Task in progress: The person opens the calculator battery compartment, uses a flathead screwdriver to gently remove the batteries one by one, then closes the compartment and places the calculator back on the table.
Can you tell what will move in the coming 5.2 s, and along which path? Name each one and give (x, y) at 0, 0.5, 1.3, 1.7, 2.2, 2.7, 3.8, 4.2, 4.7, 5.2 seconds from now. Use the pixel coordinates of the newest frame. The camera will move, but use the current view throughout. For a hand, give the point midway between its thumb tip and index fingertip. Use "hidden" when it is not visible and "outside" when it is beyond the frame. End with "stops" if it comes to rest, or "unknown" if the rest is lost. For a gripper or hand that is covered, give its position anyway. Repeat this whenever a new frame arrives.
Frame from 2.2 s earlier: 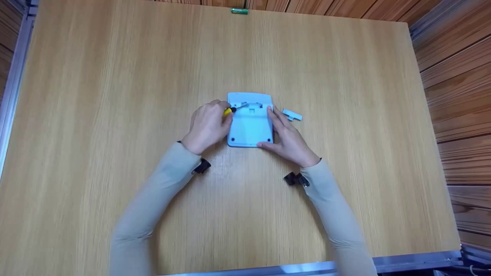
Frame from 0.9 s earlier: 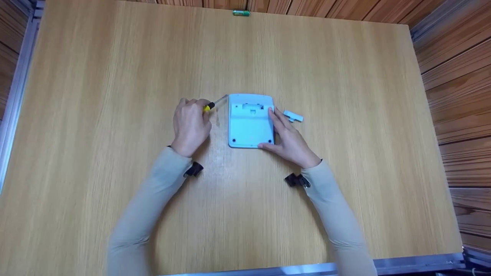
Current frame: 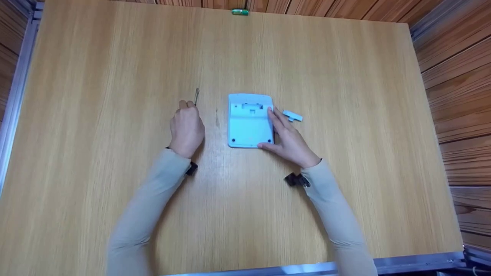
yellow-handled screwdriver: (194, 105) (193, 105) (194, 105) (194, 107) (196, 98) (191, 117) stops
left hand: (197, 112) (196, 114) (194, 115) (194, 116) (206, 109) (238, 117) (246, 122) stops

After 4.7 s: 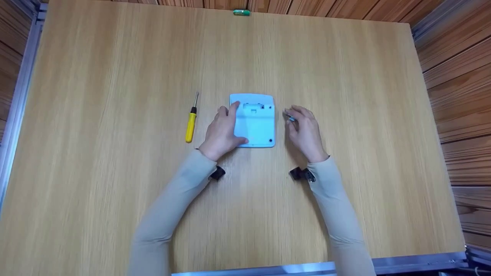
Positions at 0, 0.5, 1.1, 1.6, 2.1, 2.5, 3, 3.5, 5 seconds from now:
light blue battery cover: (291, 117) (291, 117) (289, 117) (285, 111) (273, 109) (263, 109) (252, 107) stops
right hand: (291, 116) (293, 118) (290, 117) (285, 111) (273, 111) (265, 111) (255, 109) stops

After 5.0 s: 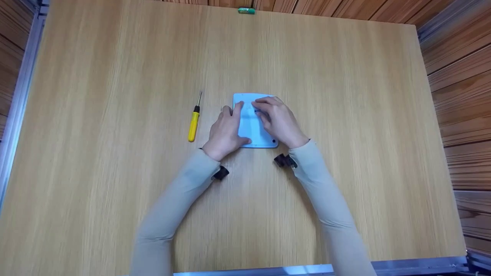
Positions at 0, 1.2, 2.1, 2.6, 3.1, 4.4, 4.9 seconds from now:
left hand: (251, 122) (250, 118) (235, 110) (243, 106) (255, 111) (254, 104) (241, 107)
right hand: (258, 108) (271, 116) (267, 115) (266, 113) (265, 113) (273, 108) (283, 105)

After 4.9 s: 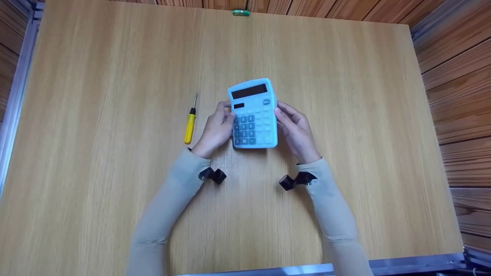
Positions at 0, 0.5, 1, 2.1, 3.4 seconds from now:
right hand: (278, 106) (283, 106) (283, 109) (278, 117) (281, 115)

